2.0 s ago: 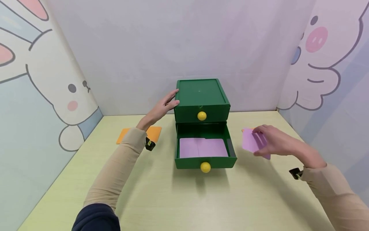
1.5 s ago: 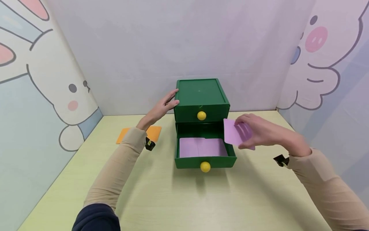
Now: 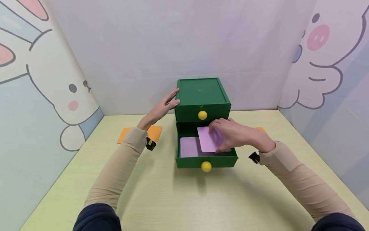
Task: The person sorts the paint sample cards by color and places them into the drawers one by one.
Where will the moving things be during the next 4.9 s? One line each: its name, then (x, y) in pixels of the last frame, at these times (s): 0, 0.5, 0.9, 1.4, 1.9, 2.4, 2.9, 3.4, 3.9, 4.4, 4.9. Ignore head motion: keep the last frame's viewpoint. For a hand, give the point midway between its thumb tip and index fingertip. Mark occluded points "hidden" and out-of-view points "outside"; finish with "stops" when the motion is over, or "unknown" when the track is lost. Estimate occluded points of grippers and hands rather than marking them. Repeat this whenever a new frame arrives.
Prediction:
green middle drawer with yellow knob: (206, 160) (206, 160) (206, 160) (206, 160) (206, 160) (207, 160) (206, 153) (205, 146) (204, 139) (203, 134) (203, 130)
right hand: (214, 144) (214, 145) (214, 145) (211, 147) (205, 184) (201, 172) (202, 165) (201, 157) (200, 149) (199, 142) (199, 138)

